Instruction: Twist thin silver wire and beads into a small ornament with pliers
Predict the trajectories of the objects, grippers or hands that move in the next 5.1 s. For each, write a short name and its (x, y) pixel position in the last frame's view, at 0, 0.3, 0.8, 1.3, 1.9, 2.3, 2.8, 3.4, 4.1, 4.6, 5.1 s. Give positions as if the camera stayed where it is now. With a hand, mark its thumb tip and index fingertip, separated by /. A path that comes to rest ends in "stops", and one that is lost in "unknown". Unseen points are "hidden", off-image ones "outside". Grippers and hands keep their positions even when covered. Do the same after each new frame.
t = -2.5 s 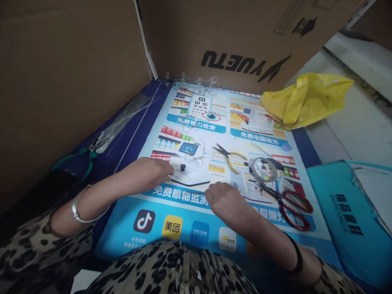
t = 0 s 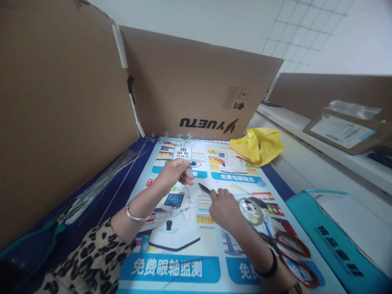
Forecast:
yellow-handled needle-nose pliers: (211, 193) (206, 190) (207, 186) (207, 189) (206, 191) (207, 192) (209, 192) (205, 193) (204, 194) (204, 193) (204, 198)
silver wire and bead ornament: (184, 196) (183, 197) (184, 198) (184, 200) (184, 201) stops
left hand: (191, 162)/(192, 168) (191, 163)/(191, 169) (190, 164)/(189, 170) (194, 169)/(192, 177) (196, 173)/(193, 180) (197, 174)/(194, 181) (196, 174)/(194, 181) (198, 176)/(195, 185) (198, 179)/(196, 187) (198, 177)/(195, 184) (197, 186)/(193, 193)
right hand: (217, 203)/(214, 197) (208, 193)/(209, 191) (205, 190)/(209, 179) (205, 193)/(208, 181) (206, 192)/(208, 183) (204, 194)/(207, 191) (205, 194)/(206, 192) (205, 196)/(207, 186) (209, 193)/(206, 187) (201, 196)/(207, 192) (201, 201)/(208, 200)

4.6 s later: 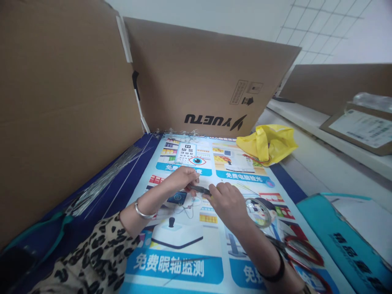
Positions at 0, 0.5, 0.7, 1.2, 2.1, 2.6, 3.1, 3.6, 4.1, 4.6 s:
left hand: (202, 174)/(199, 182) (201, 185)/(197, 192) (202, 186)/(196, 193) (202, 176)/(201, 182) (202, 173)/(204, 181) (205, 177)/(203, 184) (202, 176)/(203, 184) (198, 171)/(198, 179) (199, 177)/(202, 178) (199, 178)/(195, 182)
right hand: (205, 195)/(211, 191) (205, 199)/(212, 199) (204, 199)/(212, 198) (206, 196)/(211, 189) (206, 195)/(211, 187) (205, 196)/(212, 195) stops

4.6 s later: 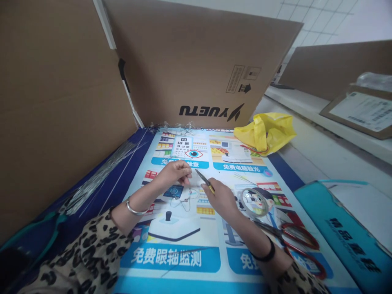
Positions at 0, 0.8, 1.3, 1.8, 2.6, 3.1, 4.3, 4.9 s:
yellow-handled needle-nose pliers: (208, 184) (208, 188) (210, 191) (207, 192) (208, 190) (209, 191) (210, 192) (208, 193)
left hand: (194, 171)/(190, 175) (194, 176)/(191, 180) (174, 177)/(172, 183) (178, 190)/(172, 193) (181, 186)/(182, 184) (176, 185)/(180, 189) (186, 189)/(186, 191) (176, 190)/(177, 190)
right hand: (204, 185)/(207, 188) (201, 188)/(205, 193) (205, 193)/(208, 193) stops

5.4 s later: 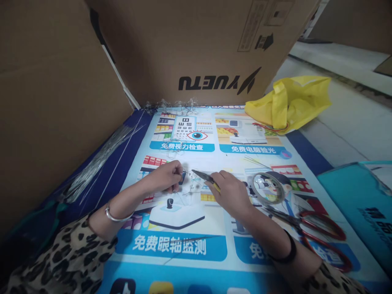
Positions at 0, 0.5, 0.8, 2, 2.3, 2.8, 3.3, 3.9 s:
left hand: (182, 178)/(182, 176) (193, 179)/(191, 178) (194, 176)/(191, 182) stops

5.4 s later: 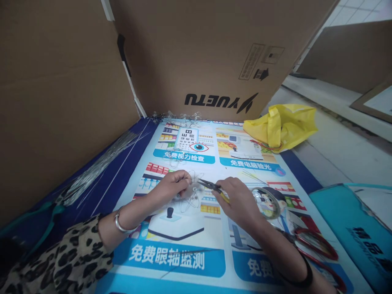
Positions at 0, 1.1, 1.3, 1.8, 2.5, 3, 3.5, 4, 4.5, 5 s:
yellow-handled needle-nose pliers: (216, 188) (216, 189) (214, 191) (214, 193) (211, 195) (212, 196) (211, 198) (211, 199) (212, 201) (210, 203)
silver wire and bead ornament: (193, 190) (193, 193) (193, 195) (192, 197) (190, 202) (190, 204) (189, 204) (189, 206) stops
left hand: (192, 182)/(190, 186) (192, 187)/(191, 191) (193, 188)/(192, 193) (194, 189)/(191, 195) (194, 191)/(192, 197) (194, 197)/(192, 201) (193, 201)/(192, 204) (192, 203)/(192, 205) (193, 203)/(191, 206) (191, 207)/(187, 210)
right hand: (216, 191)/(217, 186) (216, 191)/(216, 185) (216, 194)/(215, 186) (217, 193)/(216, 188) (217, 194)/(218, 197) (215, 198)/(218, 197) (217, 198)/(218, 199) (215, 199)/(217, 200) (215, 201)/(217, 200) (217, 200)/(218, 203)

